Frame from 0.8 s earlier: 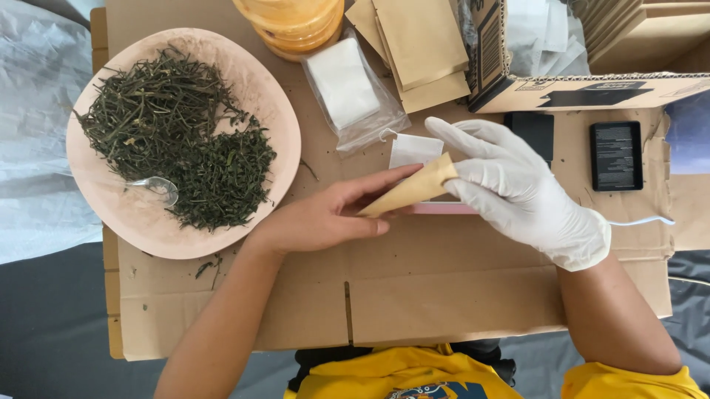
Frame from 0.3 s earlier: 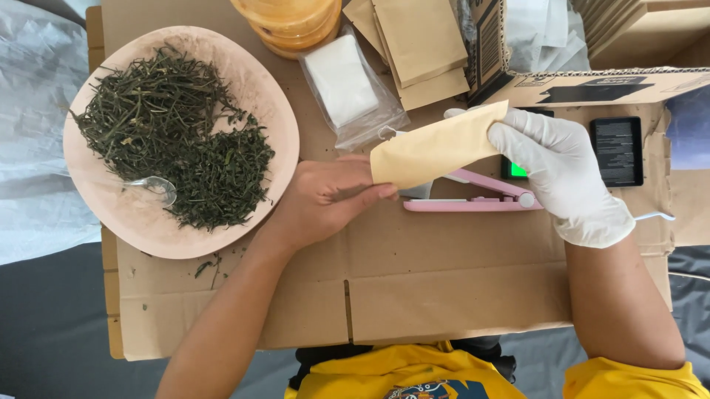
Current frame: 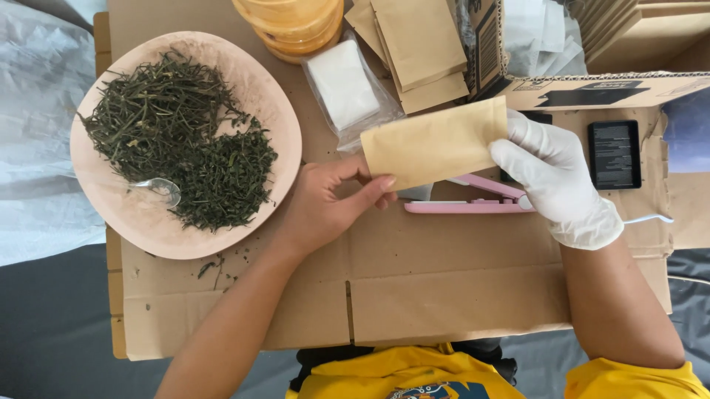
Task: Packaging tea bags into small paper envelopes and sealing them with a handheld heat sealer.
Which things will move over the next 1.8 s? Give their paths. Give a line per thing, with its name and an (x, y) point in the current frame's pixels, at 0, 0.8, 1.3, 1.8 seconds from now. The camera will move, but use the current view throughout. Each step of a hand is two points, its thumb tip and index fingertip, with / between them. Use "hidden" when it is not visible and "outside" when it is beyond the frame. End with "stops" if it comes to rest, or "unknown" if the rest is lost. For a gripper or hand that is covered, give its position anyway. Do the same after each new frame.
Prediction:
small kraft paper envelope: (434, 144) (440, 150) (436, 141) (422, 177)
left hand: (391, 182)/(390, 192) (384, 181)/(380, 198) (373, 170)/(360, 196) (428, 173)/(442, 157)
right hand: (494, 149)/(482, 120) (494, 157)/(483, 138) (493, 147)/(479, 130) (426, 204)/(405, 190)

